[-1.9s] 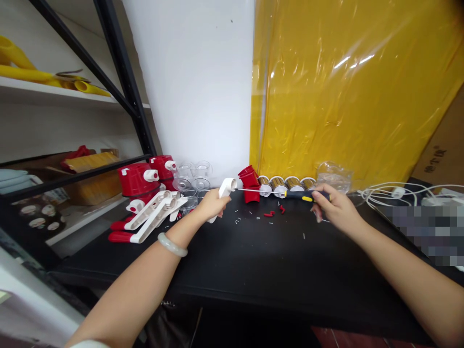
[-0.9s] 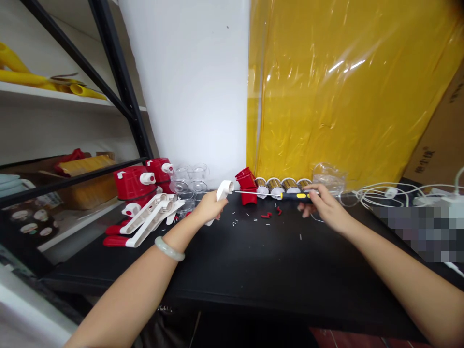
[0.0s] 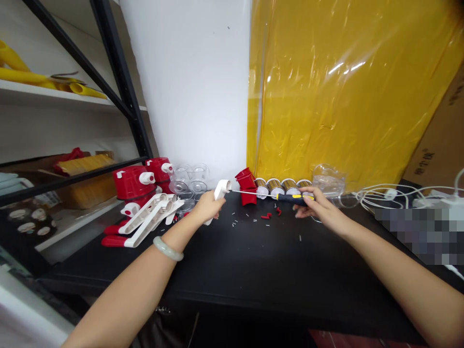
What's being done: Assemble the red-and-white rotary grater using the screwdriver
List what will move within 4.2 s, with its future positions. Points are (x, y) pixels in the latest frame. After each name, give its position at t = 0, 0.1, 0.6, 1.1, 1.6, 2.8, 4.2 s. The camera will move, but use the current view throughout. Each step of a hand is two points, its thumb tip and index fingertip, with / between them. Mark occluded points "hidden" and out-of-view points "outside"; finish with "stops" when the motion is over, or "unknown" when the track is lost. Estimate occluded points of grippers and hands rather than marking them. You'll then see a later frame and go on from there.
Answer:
right hand: (302, 196)/(300, 198) (300, 201)/(300, 195) stops

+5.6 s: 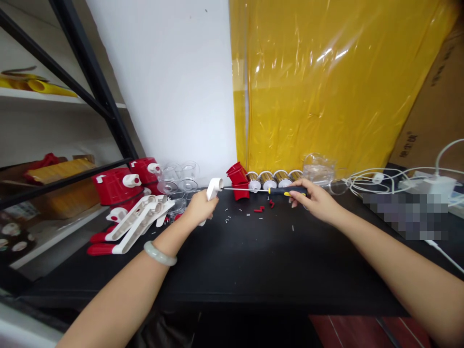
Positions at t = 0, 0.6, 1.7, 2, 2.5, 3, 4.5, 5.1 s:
white crank handle with red grip: (210, 194) (210, 193) (217, 200) (218, 201) (219, 201) (219, 198) (220, 202) (220, 203)
black and yellow screwdriver: (274, 190) (278, 191) (275, 203) (275, 203) (276, 201) (277, 200) (276, 202) (273, 200)
left hand: (216, 200)/(214, 202) (216, 201)/(216, 199) (219, 212)/(222, 205) (220, 213)/(222, 207) (225, 215)/(224, 205) (224, 210)/(223, 204) (223, 213)/(224, 206) (223, 215)/(223, 207)
right hand: (288, 192)/(289, 190) (293, 182)/(301, 201) (289, 192)/(299, 205) (289, 192)/(298, 205) (290, 191)/(299, 204) (291, 190)/(301, 204) (291, 191)/(299, 203) (287, 194)/(288, 193)

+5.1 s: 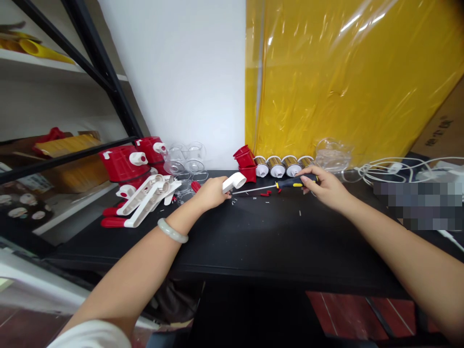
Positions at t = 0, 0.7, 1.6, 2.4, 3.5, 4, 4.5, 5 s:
white crank handle with red grip: (226, 185) (226, 185) (223, 180) (219, 170) (221, 171) (221, 170) (218, 169) (216, 168)
black and yellow screwdriver: (281, 184) (281, 183) (283, 181) (299, 167) stops
left hand: (229, 197)/(229, 189) (229, 196)/(229, 189) (231, 196)/(228, 186) (230, 168)/(226, 173) (232, 169)/(229, 173) (232, 170)/(229, 171) (228, 169)/(226, 173) (226, 168)/(223, 170)
right hand: (298, 178)/(297, 178) (299, 179)/(296, 173) (302, 173)/(299, 170) (336, 162)/(328, 160) (339, 164)/(331, 161) (341, 164)/(331, 161) (342, 162)/(333, 161) (334, 161)/(327, 160)

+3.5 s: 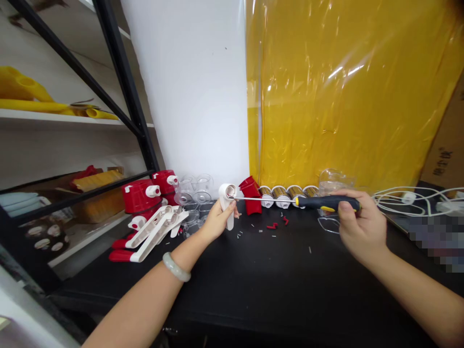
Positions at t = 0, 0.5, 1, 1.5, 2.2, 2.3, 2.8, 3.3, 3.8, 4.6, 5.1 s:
white crank handle with red grip: (228, 203) (228, 203) (225, 201) (224, 200) (224, 201) (225, 202) (224, 203) (225, 208) (220, 217) (221, 230) (220, 228)
black and yellow screwdriver: (302, 202) (303, 201) (303, 200) (302, 200) (297, 202) (298, 201) (299, 201) (300, 202) (295, 202) (297, 207) (293, 211)
left hand: (238, 202)/(235, 205) (238, 203)/(236, 203) (235, 201)/(233, 204) (233, 200)/(230, 202) (235, 201)/(230, 203) (236, 202)/(230, 205) (237, 204)/(230, 207) (237, 208)/(234, 196) (234, 217)/(233, 210) (235, 231)/(233, 227) (233, 226)/(231, 223)
right hand: (339, 200)/(332, 196) (341, 201)/(332, 196) (341, 199)/(334, 196) (334, 197)/(329, 195) (322, 200)/(316, 197) (326, 199)/(318, 192) (323, 202)/(318, 196) (323, 202)/(321, 197) (314, 210)/(316, 198) (319, 210)/(322, 193) (313, 210)/(316, 201)

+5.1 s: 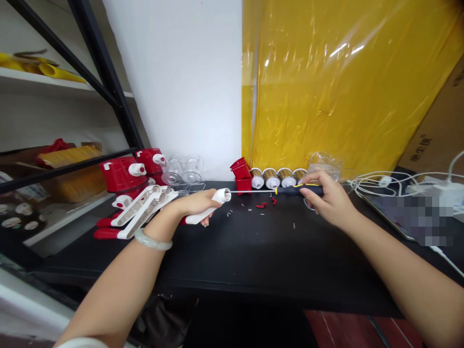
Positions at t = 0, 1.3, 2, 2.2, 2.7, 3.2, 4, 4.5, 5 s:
white crank handle with red grip: (209, 207) (213, 201) (213, 198) stops
black and yellow screwdriver: (281, 190) (288, 189) (282, 186) (279, 185) (283, 181) (283, 181) (278, 184) (281, 188) (281, 188)
left hand: (222, 206)/(220, 203) (228, 200)/(227, 195) (224, 200)/(224, 193) stops
right hand: (300, 189)/(303, 182) (312, 185)/(310, 188) (303, 190)/(302, 179) (300, 192)/(298, 182) (305, 186)/(305, 176) (304, 187)/(304, 176) (302, 192)/(299, 183) (305, 188)/(304, 182) (304, 187)/(304, 182)

